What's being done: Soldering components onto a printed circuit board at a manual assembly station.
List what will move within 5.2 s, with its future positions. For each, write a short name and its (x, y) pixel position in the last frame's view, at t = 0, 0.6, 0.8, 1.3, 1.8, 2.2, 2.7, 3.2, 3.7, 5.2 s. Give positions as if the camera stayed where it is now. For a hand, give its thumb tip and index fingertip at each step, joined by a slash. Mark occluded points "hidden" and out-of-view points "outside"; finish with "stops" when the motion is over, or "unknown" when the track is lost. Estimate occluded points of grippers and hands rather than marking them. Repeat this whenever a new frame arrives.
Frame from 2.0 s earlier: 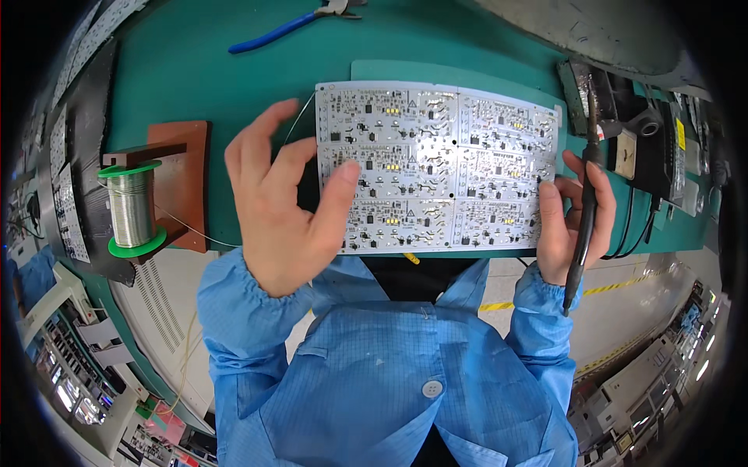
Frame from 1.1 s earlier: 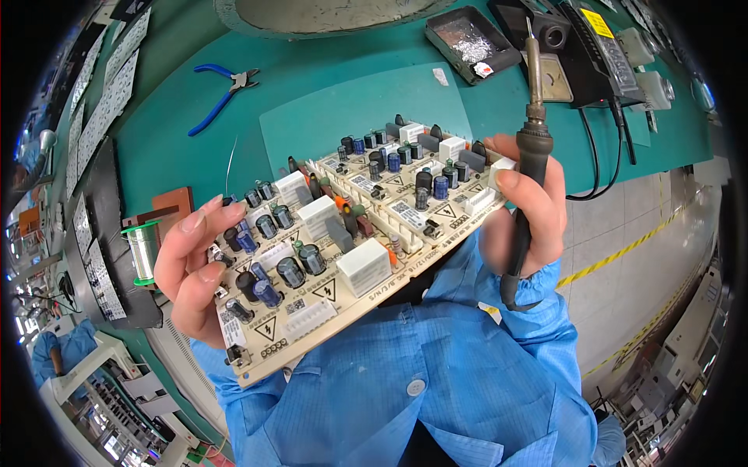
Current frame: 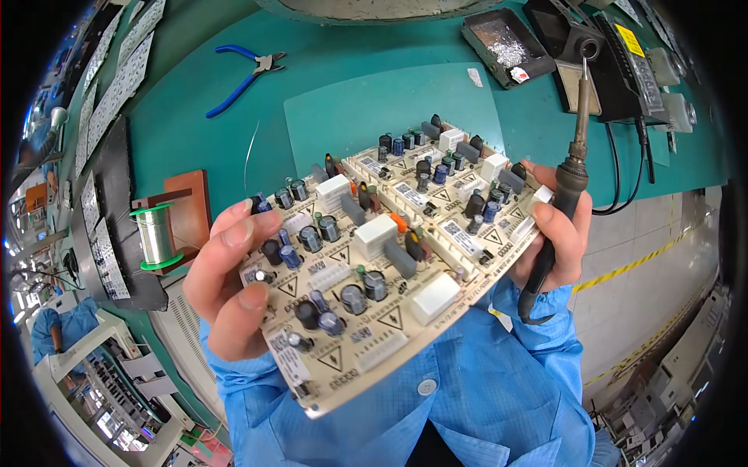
white circuit board panel: (392, 245) (394, 250) (383, 236) (369, 220) (406, 208) (419, 210) (407, 207) (399, 212) (439, 226) (384, 160)
black-handled soldering iron: (569, 187) (569, 196) (567, 189) (567, 168) (581, 167) (585, 164) (581, 168) (576, 170) (587, 160) (538, 177)
thin silver solder wire: (248, 154) (248, 154) (248, 154) (248, 154) (248, 154) (248, 154) (248, 154) (248, 154) (248, 154) (259, 171)
left hand: (270, 303)/(254, 287) (283, 238)/(234, 195) (260, 223)/(232, 185) (252, 210)/(224, 177) (282, 216)/(243, 189) (310, 222)/(252, 194) (300, 220)/(249, 193) (280, 221)/(243, 194) (346, 243)/(286, 214) (265, 182)/(261, 175)
right hand: (510, 225)/(533, 203) (526, 235)/(540, 209) (523, 225)/(531, 204) (496, 205)/(524, 184) (540, 197)/(555, 167) (549, 197)/(561, 171) (543, 198)/(555, 170) (527, 199)/(551, 172) (524, 192)/(570, 170) (513, 209)/(526, 177)

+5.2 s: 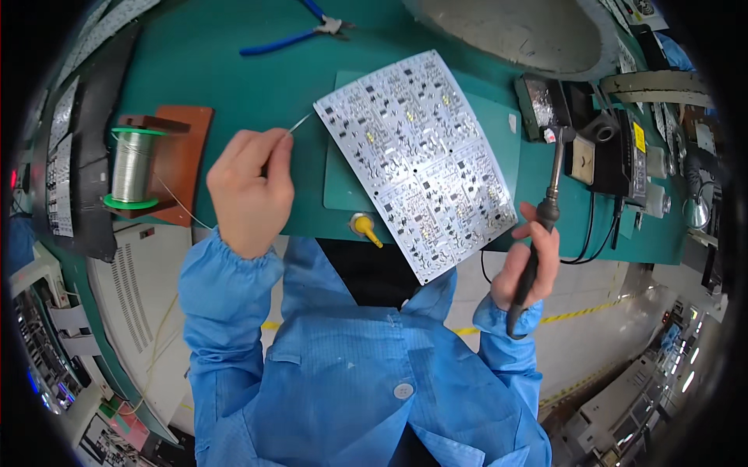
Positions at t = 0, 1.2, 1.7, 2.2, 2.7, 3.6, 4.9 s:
black-handled soldering iron: (545, 222) (512, 209) (508, 214) (482, 249) (479, 259) (489, 248) (480, 276)
thin silver solder wire: (292, 128) (269, 213) (273, 213) (271, 212) (252, 219) (259, 194) (259, 194)
left hand: (284, 144)/(283, 135) (389, 212)/(392, 205) (385, 209)/(394, 199) (380, 206)/(388, 201) (374, 222)/(369, 216) (407, 183)/(407, 156) (400, 181)/(393, 150)
right hand: (514, 242)/(537, 219) (537, 234)/(521, 208) (534, 238)/(518, 212) (496, 273)/(498, 249) (487, 302)/(489, 263) (437, 310)/(478, 264) (471, 308)/(473, 292)

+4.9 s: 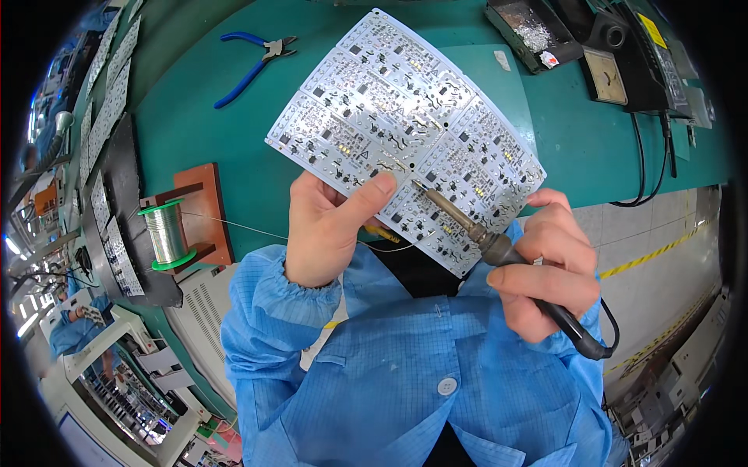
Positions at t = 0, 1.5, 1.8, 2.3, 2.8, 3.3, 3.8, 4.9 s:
white circuit board panel: (407, 142) (406, 144) (406, 142) (403, 167) (406, 151) stops
black-handled soldering iron: (505, 255) (503, 257) (497, 257) (573, 138) (571, 154) (551, 179) (542, 183) (562, 119)
thin silver solder wire: (257, 230) (257, 230) (257, 230) (257, 230) (385, 278) (288, 166) (288, 168) (282, 167)
left hand: (386, 176)/(377, 143) (391, 180)/(382, 148) (391, 176)/(382, 148) (364, 192)/(353, 168) (359, 291)/(366, 283) (425, 161)/(432, 150) (420, 161)/(428, 149) (426, 147)/(436, 136)
right hand: (504, 291)/(496, 276) (507, 293)/(508, 265) (501, 289)/(503, 269) (548, 150)/(565, 111) (565, 203)/(572, 142) (559, 200)/(559, 179) (545, 201)/(551, 182) (586, 123)/(563, 109)

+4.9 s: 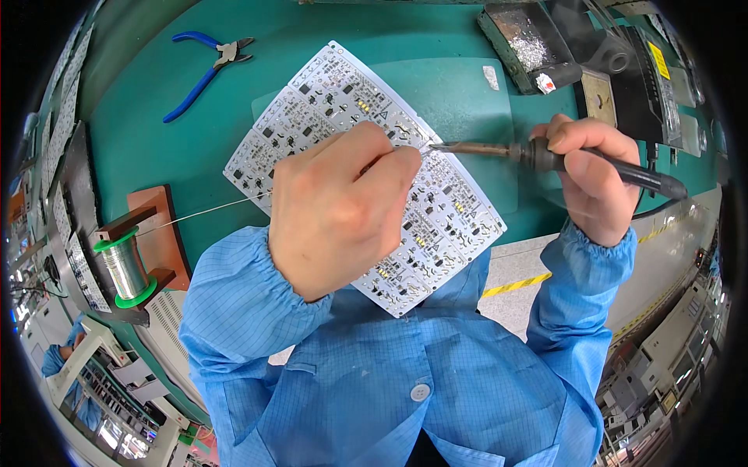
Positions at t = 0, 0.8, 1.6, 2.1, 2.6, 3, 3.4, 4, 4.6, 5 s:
white circuit board panel: (368, 175) (385, 202) (377, 207) (380, 205) (382, 204) (382, 209) (381, 210) (383, 222) (391, 190) (411, 277)
black-handled soldering iron: (549, 155) (557, 228) (515, 243) (515, 247) (527, 256) (597, 193) (519, 246) (609, 180) (584, 277) (652, 312)
thin silver solder wire: (234, 203) (327, 210) stops
left hand: (394, 178)/(406, 169) (393, 151)/(412, 130) (390, 166)/(411, 138) unknown
right hand: (575, 164)/(552, 144) (564, 257)/(569, 230) (516, 275)/(527, 246) (505, 271)/(511, 255) (513, 280)/(519, 267) (576, 226)/(592, 188) (517, 280)/(525, 251) (590, 179)/(616, 145) (493, 269)/(589, 293) (564, 303)/(651, 326)

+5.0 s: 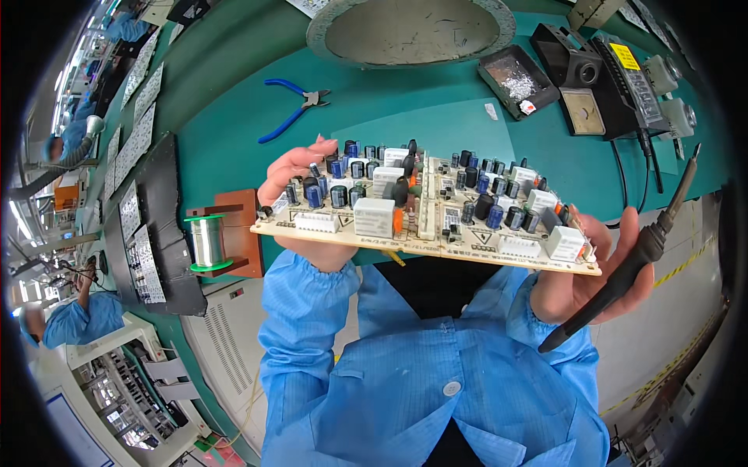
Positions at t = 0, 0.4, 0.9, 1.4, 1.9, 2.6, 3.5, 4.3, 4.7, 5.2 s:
white circuit board panel: (423, 210) (412, 206) (188, 93) (204, 76) (197, 77) (197, 77) hidden hidden hidden hidden
white circuit board panel: hidden outside outside outside outside (355, 245) (419, 176) (393, 177) (390, 177) (384, 179)
black-handled soldering iron: (643, 251) (639, 244) (570, 184) (559, 182) (554, 186) (517, 266) (506, 197) (426, 245) (425, 244) (421, 253)
thin silver solder wire: (378, 221) (378, 221) (378, 221) (378, 221) (378, 221) hidden (280, 266) (286, 272) stops
left hand: (342, 180)/(302, 169) (339, 183)/(290, 161) (135, 111)/(116, 126) (251, 58)/(212, 68) (299, 5)/(297, 14) (272, 241)/(270, 228) (359, 261)/(356, 257) (361, 240)/(352, 242) (362, 241)/(354, 243) (357, 247)/(348, 249)
right hand: (558, 259)/(651, 270) (557, 252)/(652, 263) (533, 212)/(574, 175) (527, 205)/(561, 173) (521, 211)/(559, 179) (462, 307)/(480, 300) (481, 237)/(495, 192) (432, 265)/(428, 247) (432, 264)/(428, 246) (425, 274)/(430, 256)

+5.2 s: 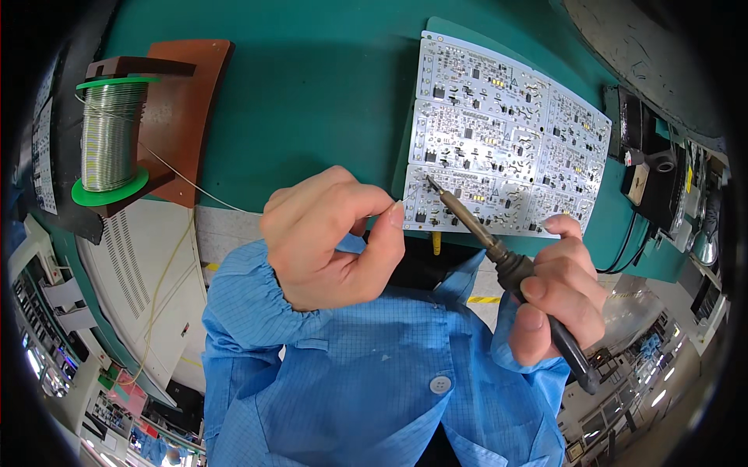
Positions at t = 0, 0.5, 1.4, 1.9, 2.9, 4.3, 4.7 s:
white circuit board panel: (510, 140) (511, 138) (510, 133) (515, 135) (483, 151) (508, 140) (508, 140)
black-handled soldering iron: (517, 274) (504, 274) (526, 209) (587, 225) (616, 207) (575, 267) (623, 248)
thin silver solder wire: (237, 209) (233, 203) (237, 156) (222, 150) (264, 132) hidden (415, 142)
left hand: (386, 204)/(381, 209) (384, 198)/(383, 202) (398, 131)/(412, 123) (385, 130)/(393, 118) (387, 102)/(379, 100) unknown
right hand: (519, 308)/(530, 285) (503, 299)/(512, 284) (525, 239)/(539, 216) (593, 262)/(601, 229) (579, 213)/(622, 200) (574, 293)/(580, 277) (618, 278)/(628, 252)

